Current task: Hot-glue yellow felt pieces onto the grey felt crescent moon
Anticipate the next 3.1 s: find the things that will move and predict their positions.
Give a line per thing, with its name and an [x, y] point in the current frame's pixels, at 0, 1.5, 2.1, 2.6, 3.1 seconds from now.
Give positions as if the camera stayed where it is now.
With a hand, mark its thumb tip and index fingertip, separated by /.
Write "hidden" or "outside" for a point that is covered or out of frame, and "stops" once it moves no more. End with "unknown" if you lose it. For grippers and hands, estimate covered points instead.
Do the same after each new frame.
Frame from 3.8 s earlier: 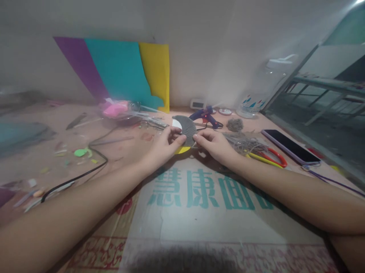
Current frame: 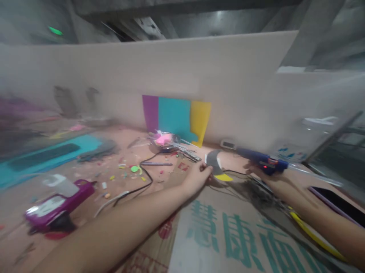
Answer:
blue hot glue gun: [263, 161] [252, 192] stops
right hand: [251, 163]/[245, 166] [238, 193]/[244, 195] [239, 193]/[244, 193] [240, 192]/[245, 193] [241, 192]/[244, 190]

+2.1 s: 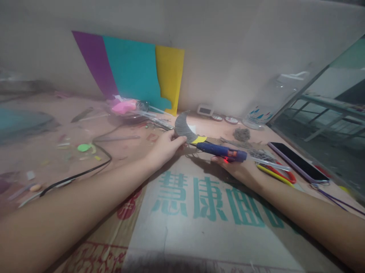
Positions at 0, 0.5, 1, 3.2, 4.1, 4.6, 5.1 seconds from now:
blue hot glue gun: [224, 152] [224, 152] [225, 151] hidden [208, 120] stops

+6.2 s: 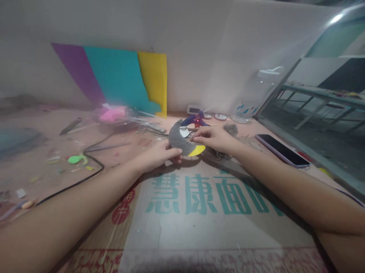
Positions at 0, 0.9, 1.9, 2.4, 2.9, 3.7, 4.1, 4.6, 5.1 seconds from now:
grey and yellow crescent moon: [179, 142] [179, 135] [179, 136] [180, 138] [180, 138] [180, 140] [181, 136] stops
left hand: [182, 152]/[181, 155] [178, 137]/[173, 130] [181, 140]/[178, 131] [186, 144]/[186, 142] [186, 145]/[187, 143] [184, 144]/[185, 142] [186, 145]/[186, 144] [184, 144]/[184, 148] [185, 146]/[185, 148]
right hand: [194, 139]/[191, 140] [193, 141]/[197, 150] [196, 142]/[197, 149] [187, 155]/[188, 146] [189, 154]/[189, 155] [196, 142]/[191, 147] [194, 147]/[194, 150] stops

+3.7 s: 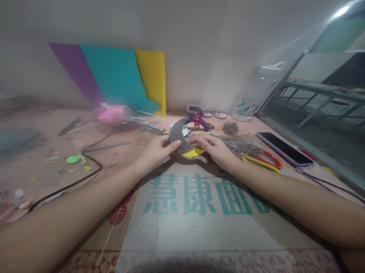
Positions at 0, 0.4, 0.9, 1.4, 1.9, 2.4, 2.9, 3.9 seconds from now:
left hand: [182, 142]/[184, 140] [184, 143]/[185, 143] [182, 143]/[183, 147] [184, 144]/[184, 146] [184, 145]/[185, 147] [183, 144]/[183, 148] [184, 147]/[183, 144] [182, 140]/[178, 150]
right hand: [195, 140]/[190, 145] [193, 145]/[193, 148] [192, 147]/[192, 148] [192, 145]/[192, 150] [190, 148]/[191, 150] [195, 140]/[190, 147] [192, 147]/[193, 150] [193, 145]/[194, 150]

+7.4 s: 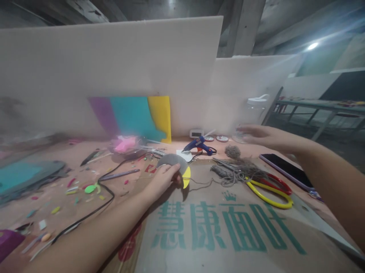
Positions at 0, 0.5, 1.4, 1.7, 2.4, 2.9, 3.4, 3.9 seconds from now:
blue hot glue gun: [197, 144] [197, 144] [197, 144] [197, 144] [199, 144] [208, 138] [211, 172] [209, 175]
right hand: [245, 139]/[238, 134] [248, 142]/[244, 142] unknown

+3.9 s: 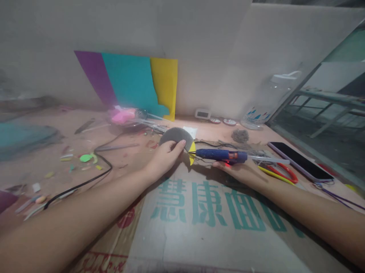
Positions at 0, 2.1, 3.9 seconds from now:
blue hot glue gun: [222, 155] hidden [236, 137]

